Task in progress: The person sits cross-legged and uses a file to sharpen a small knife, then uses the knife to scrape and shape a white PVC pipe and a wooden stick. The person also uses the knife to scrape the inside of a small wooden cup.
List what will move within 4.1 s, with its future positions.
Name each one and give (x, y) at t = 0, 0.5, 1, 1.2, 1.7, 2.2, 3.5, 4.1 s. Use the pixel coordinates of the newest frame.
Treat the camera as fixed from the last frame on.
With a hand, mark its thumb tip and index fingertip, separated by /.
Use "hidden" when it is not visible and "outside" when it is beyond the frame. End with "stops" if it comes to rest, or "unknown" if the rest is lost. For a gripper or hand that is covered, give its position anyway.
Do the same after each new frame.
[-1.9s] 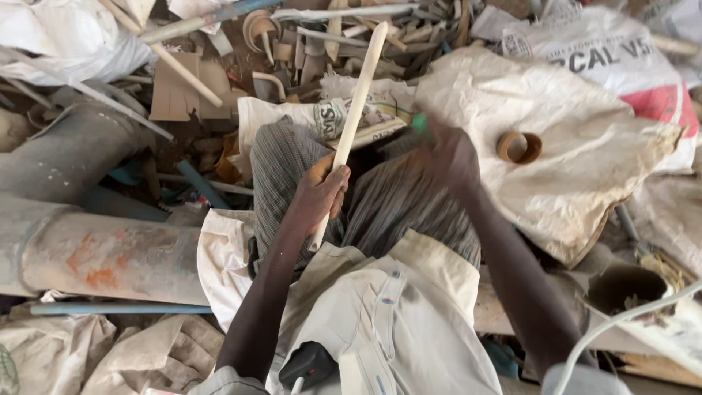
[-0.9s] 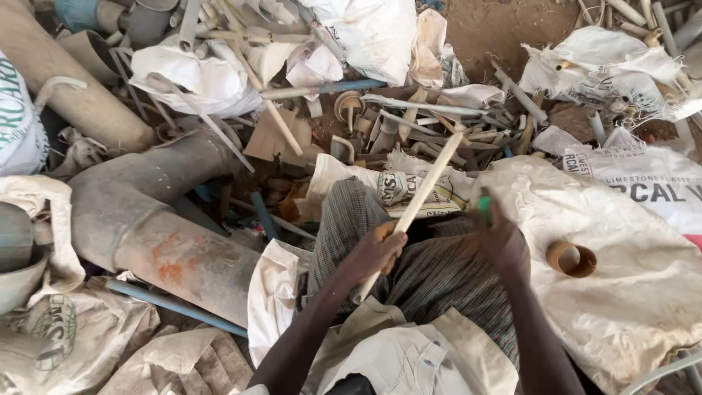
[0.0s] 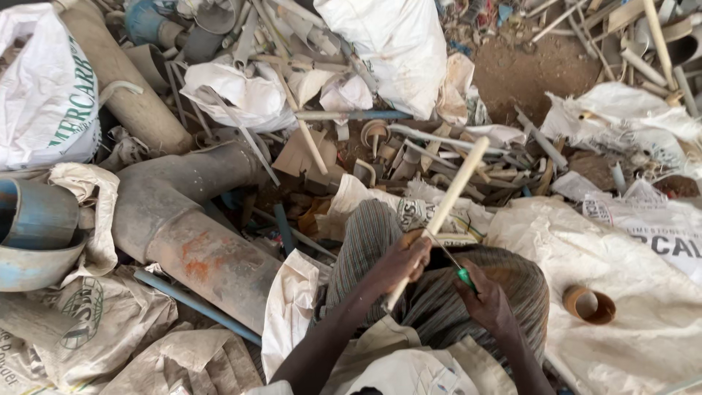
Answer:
thin white PVC pipe: (437, 222) (456, 183) (450, 210) (420, 218) (428, 224) (423, 221) (425, 216) (418, 212)
green-handled knife: (455, 263) (496, 267) (464, 246) (464, 248) (469, 239) (429, 249) (437, 250) (468, 253)
left hand: (430, 243)/(436, 249) (436, 225)/(443, 220) (448, 248)/(457, 242) (431, 233)/(432, 221) (413, 215)/(415, 207) (413, 222)/(413, 217) (387, 215)/(384, 210) (375, 210)/(372, 201)
right hand: (462, 269)/(458, 269) (472, 282)/(469, 277) (445, 274)/(446, 270) (448, 273)/(452, 260) (458, 259)/(466, 246) (430, 274)/(442, 252) (436, 263)/(440, 246) (453, 265)/(464, 253)

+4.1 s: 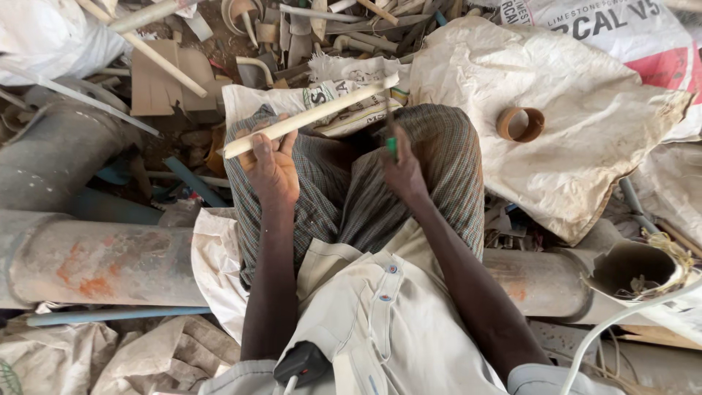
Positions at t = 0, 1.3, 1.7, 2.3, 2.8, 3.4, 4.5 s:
thin white PVC pipe: (311, 115) (284, 101) (314, 104) (321, 111) (325, 120) (286, 99) (267, 147)
green-handled knife: (391, 129) (421, 127) (338, 176) (390, 149) (377, 144) (442, 117) (331, 165)
left hand: (259, 137)/(251, 126) (225, 130)/(211, 123) (285, 120)/(287, 98) (276, 139)/(259, 127) (271, 154)/(248, 146) (236, 115)/(212, 104) (201, 120)/(206, 108)
right hand: (379, 151)/(388, 131) (410, 157)/(426, 132) (350, 189)/(353, 155) (387, 162)/(398, 136) (375, 163)/(381, 140) (405, 148)/(404, 141) (347, 210)/(339, 173)

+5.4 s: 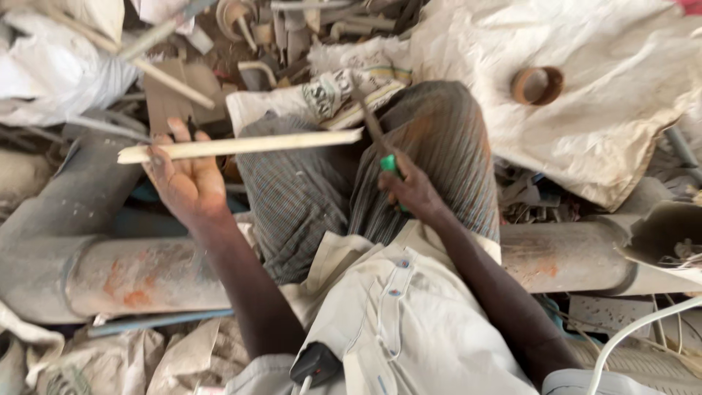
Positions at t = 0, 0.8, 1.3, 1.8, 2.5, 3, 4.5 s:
green-handled knife: (377, 138) (362, 145) (380, 146) (417, 134) (563, 90) (562, 91) (534, 240)
short orange-brown cup-like pipe piece: (536, 86) (536, 86) (536, 86) (536, 86) (536, 86) (529, 77) (507, 214)
left hand: (158, 151)/(153, 144) outside (410, 14)/(397, 3) (297, 79)/(292, 59) (340, 110)/(335, 103) (359, 111)/(353, 104) (500, 223)/(504, 192)
right hand: (384, 174)/(388, 149) (372, 178)/(379, 152) (385, 174)/(386, 152) (408, 155)/(422, 120) (540, 89)/(558, 92) (527, 91)/(542, 94) (505, 247)/(505, 242)

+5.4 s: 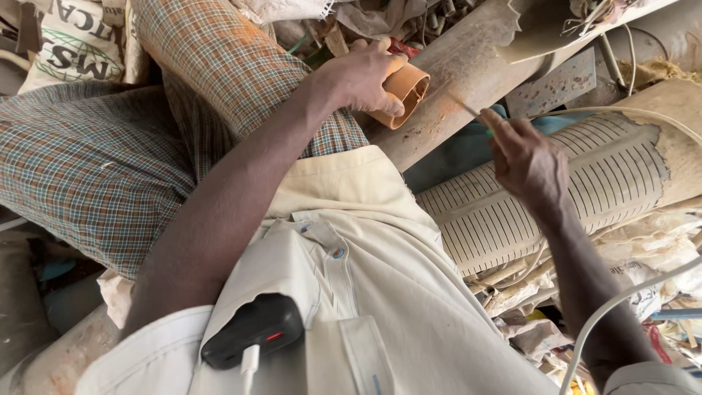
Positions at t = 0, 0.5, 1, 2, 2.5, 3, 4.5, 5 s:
green-handled knife: (478, 116) (434, 142) (453, 121) (448, 105) (443, 115) (439, 119) (430, 139) (436, 124)
short orange-brown cup-like pipe piece: (399, 93) (400, 90) (403, 83) (404, 86) (404, 91) (405, 85) (412, 84) (399, 92)
left hand: (396, 120)/(393, 69) (395, 121)/(411, 48) (399, 119)/(411, 44) (413, 109)/(420, 47) (419, 110)/(414, 50) (412, 102)/(412, 46) (417, 103)/(409, 54) (421, 79)/(402, 69)
right hand: (493, 137)/(483, 116) (455, 163)/(444, 140) (469, 147)/(456, 118) (465, 142)/(459, 115) (458, 146)/(452, 116) (449, 153)/(441, 119) (434, 163)/(434, 135) (441, 149)/(440, 122)

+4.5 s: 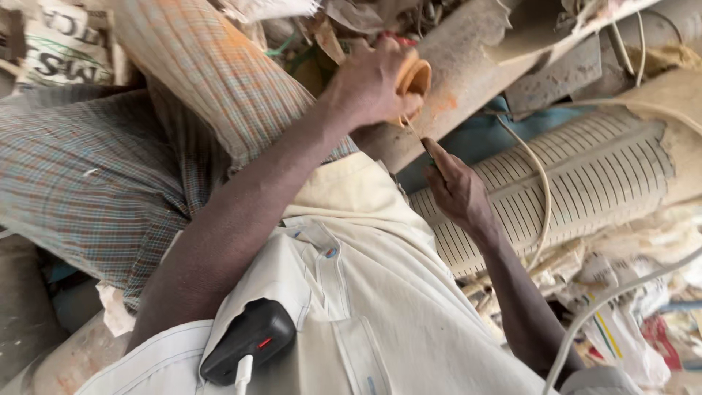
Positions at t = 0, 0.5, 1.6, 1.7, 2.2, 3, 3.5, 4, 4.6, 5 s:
green-handled knife: (423, 143) (431, 126) (431, 115) (434, 119) (426, 146) (429, 127) (409, 149) (417, 144) (424, 153) (428, 121)
short orange-brown cup-like pipe piece: (407, 83) (393, 90) (396, 76) (397, 79) (393, 94) (393, 104) (390, 102) (392, 104) (390, 100) (390, 97)
left hand: (411, 105)/(404, 53) (416, 80)/(397, 68) (432, 73)/(409, 28) (422, 95)/(409, 33) (406, 113)/(404, 59) (390, 127)/(412, 75) (386, 127)/(404, 70) (387, 134)/(408, 67) (383, 143)/(407, 74) (385, 141)/(405, 68)
right hand: (428, 168)/(427, 138) (436, 152)/(434, 124) (445, 146)/(442, 117) (445, 145)/(441, 116) (435, 171)/(435, 143) (440, 147)/(424, 123) (422, 165)/(411, 138) (436, 163)/(424, 131) (439, 166)/(423, 140) (453, 148)/(431, 122)

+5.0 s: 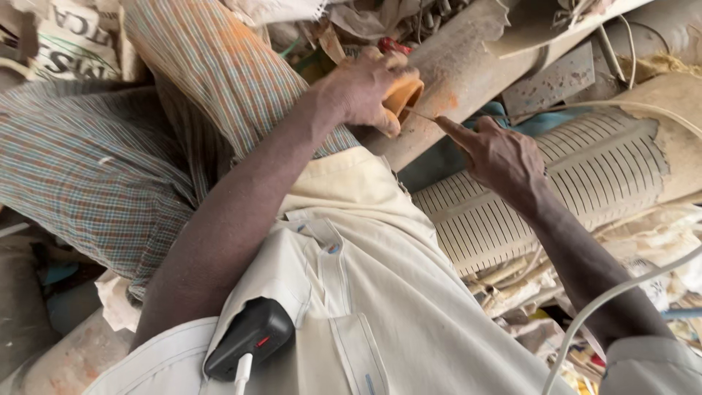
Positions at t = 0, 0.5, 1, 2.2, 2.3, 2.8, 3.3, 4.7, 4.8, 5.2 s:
green-handled knife: (437, 121) (420, 110) (429, 121) (482, 102) (471, 101) (454, 125) (456, 114) (430, 135) (423, 136) (423, 132)
left hand: (393, 140)/(414, 70) (397, 141)/(418, 70) (398, 139)/(414, 70) (412, 104)/(404, 58) (416, 102)/(405, 56) (408, 111)/(413, 58) (410, 112)/(410, 59) (408, 117)/(414, 57) stops
right hand: (461, 147)/(439, 122) (448, 140)/(424, 114) (452, 146)/(433, 124) (508, 110)/(479, 97) (498, 106)/(470, 92) (477, 133)/(448, 119) (476, 116)/(446, 99) (433, 142)/(423, 119) (438, 143)/(421, 115) (431, 138)/(420, 111)

